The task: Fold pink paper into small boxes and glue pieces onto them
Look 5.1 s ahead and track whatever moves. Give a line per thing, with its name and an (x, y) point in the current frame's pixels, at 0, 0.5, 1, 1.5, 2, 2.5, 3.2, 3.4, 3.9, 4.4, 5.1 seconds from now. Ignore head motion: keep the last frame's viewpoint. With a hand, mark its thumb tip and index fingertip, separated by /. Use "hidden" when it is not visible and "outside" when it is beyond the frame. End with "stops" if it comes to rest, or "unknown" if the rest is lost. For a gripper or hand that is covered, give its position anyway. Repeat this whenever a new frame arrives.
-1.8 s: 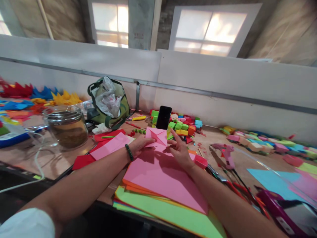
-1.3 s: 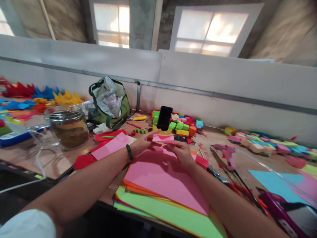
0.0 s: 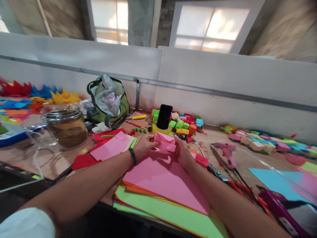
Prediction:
small folded pink paper: (165, 143) (167, 144) (164, 141) (163, 141) (164, 140) (163, 140) (160, 135) (161, 135) (160, 134) (161, 135) (166, 141)
left hand: (163, 143)/(162, 141) (166, 147)/(166, 138) (163, 142)/(161, 141) (162, 139)/(160, 142) (162, 139)/(160, 143) (163, 142)/(160, 143) (158, 137)/(157, 140) (159, 137)/(156, 140) (159, 136)/(157, 139) (161, 137)/(157, 139) (163, 140)/(161, 145)
right hand: (172, 138)/(168, 139) (169, 142)/(171, 139) (168, 141)/(166, 140) (165, 143)/(166, 144) (166, 143)/(166, 144) (165, 144)/(166, 146) (169, 142)/(173, 140) (169, 142)/(174, 140) (168, 141)/(172, 141) (168, 143)/(171, 143) (168, 142)/(169, 144)

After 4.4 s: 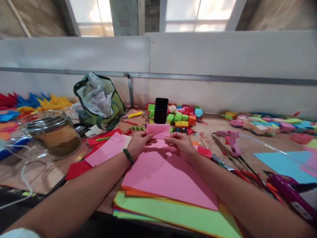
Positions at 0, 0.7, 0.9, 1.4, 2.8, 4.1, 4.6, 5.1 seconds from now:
small folded pink paper: (158, 132) (164, 136) (165, 137) (164, 139) (161, 140) (160, 138) stops
left hand: (158, 133)/(155, 136) (161, 137)/(159, 142) (160, 138)/(159, 142) (156, 138)/(155, 141) (155, 141)/(153, 141) (156, 137)/(155, 140) (159, 136)/(159, 139) (159, 135)/(158, 140)
right hand: (166, 139)/(170, 139) (166, 138)/(168, 140) (166, 137)/(167, 139) (166, 140)/(166, 139) (168, 145)/(163, 140) stops

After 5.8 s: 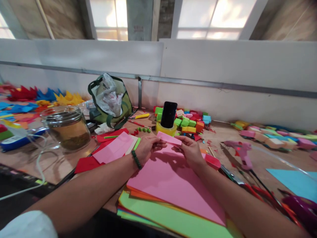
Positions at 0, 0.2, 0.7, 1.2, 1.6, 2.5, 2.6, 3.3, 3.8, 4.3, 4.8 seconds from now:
small folded pink paper: (169, 139) (169, 139) (168, 140) (166, 144) (167, 142) (171, 148) (170, 149) (168, 147) (166, 149) (171, 144) (168, 140)
left hand: (161, 138)/(163, 141) (161, 138)/(162, 141) (161, 138)/(162, 140) (166, 143)/(164, 145) (166, 142)/(165, 142) (170, 152)/(168, 154) (170, 152)/(168, 155) (167, 145)/(168, 153) (166, 145)/(168, 154) (168, 142)/(166, 146) (167, 136)/(163, 143)
right hand: (175, 142)/(175, 137) (177, 142)/(176, 137) (172, 144)/(174, 139) (170, 148)/(172, 140) (177, 142)/(175, 142) (176, 146)/(175, 149) (176, 146)/(176, 149) (172, 144)/(173, 145) (172, 145)/(175, 147) (177, 140)/(179, 143) (173, 142)/(175, 146)

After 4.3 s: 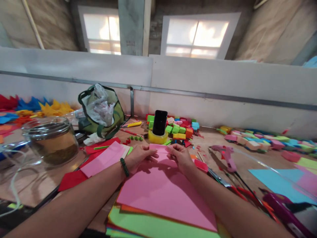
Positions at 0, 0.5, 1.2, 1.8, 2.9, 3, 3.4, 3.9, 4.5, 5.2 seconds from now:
small folded pink paper: (161, 151) (158, 147) (160, 164) (160, 171) (160, 161) (160, 160) (161, 160) (164, 160) (168, 154) (167, 155)
left hand: (159, 150)/(157, 154) (158, 144)/(154, 151) (162, 154)/(162, 162) (163, 155)/(162, 165) (161, 153)/(153, 161) (161, 153)/(154, 161) (162, 154)/(157, 164) (164, 157)/(159, 166) (167, 158)/(162, 167) (164, 161)/(165, 170)
right hand: (167, 147)/(169, 150) (163, 150)/(166, 153) (164, 149)/(164, 152) (162, 152)/(163, 156) (167, 146)/(170, 154) (166, 146)/(168, 154) (165, 148)/(166, 154) (162, 152)/(164, 156) (166, 147)/(167, 152) (164, 148)/(166, 152)

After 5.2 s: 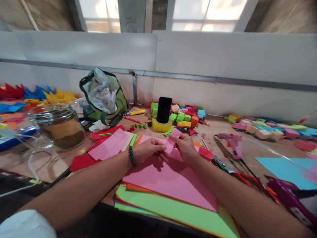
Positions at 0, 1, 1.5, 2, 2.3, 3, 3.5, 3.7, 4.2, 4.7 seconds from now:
small folded pink paper: (171, 141) (170, 136) (168, 138) (166, 147) (166, 150) stops
left hand: (169, 147)/(169, 156) (164, 142)/(168, 146) (163, 141)/(163, 147) (164, 147)/(156, 154) (164, 150)/(159, 157) (164, 151)/(157, 159) (165, 150)/(155, 158) (164, 151)/(154, 159) (165, 148)/(158, 158) (166, 148)/(156, 159)
right hand: (169, 135)/(171, 139) (180, 130)/(173, 136) (175, 133)/(172, 137) (171, 144)/(174, 148) (170, 147)/(173, 151) (170, 150)/(173, 152) (172, 150)/(175, 154) (172, 150)/(174, 155) (171, 149)/(174, 154) (169, 150)/(173, 156)

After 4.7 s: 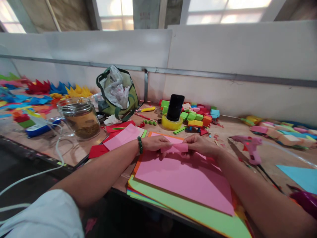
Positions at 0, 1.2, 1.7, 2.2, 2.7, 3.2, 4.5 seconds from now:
small folded pink paper: (178, 148) (178, 149) (177, 150) (178, 150) (177, 148) (176, 146) (174, 138)
left hand: (177, 145)/(166, 156) (177, 145)/(166, 155) (178, 146)/(166, 157) (178, 146)/(166, 154) (177, 146)/(166, 154) (177, 143)/(167, 148) (175, 129)/(167, 137)
right hand: (181, 148)/(183, 154) (180, 148)/(183, 155) (181, 149)/(183, 155) (180, 150)/(184, 158) (181, 139)/(180, 148) (176, 141)/(178, 146) (180, 135)/(182, 140)

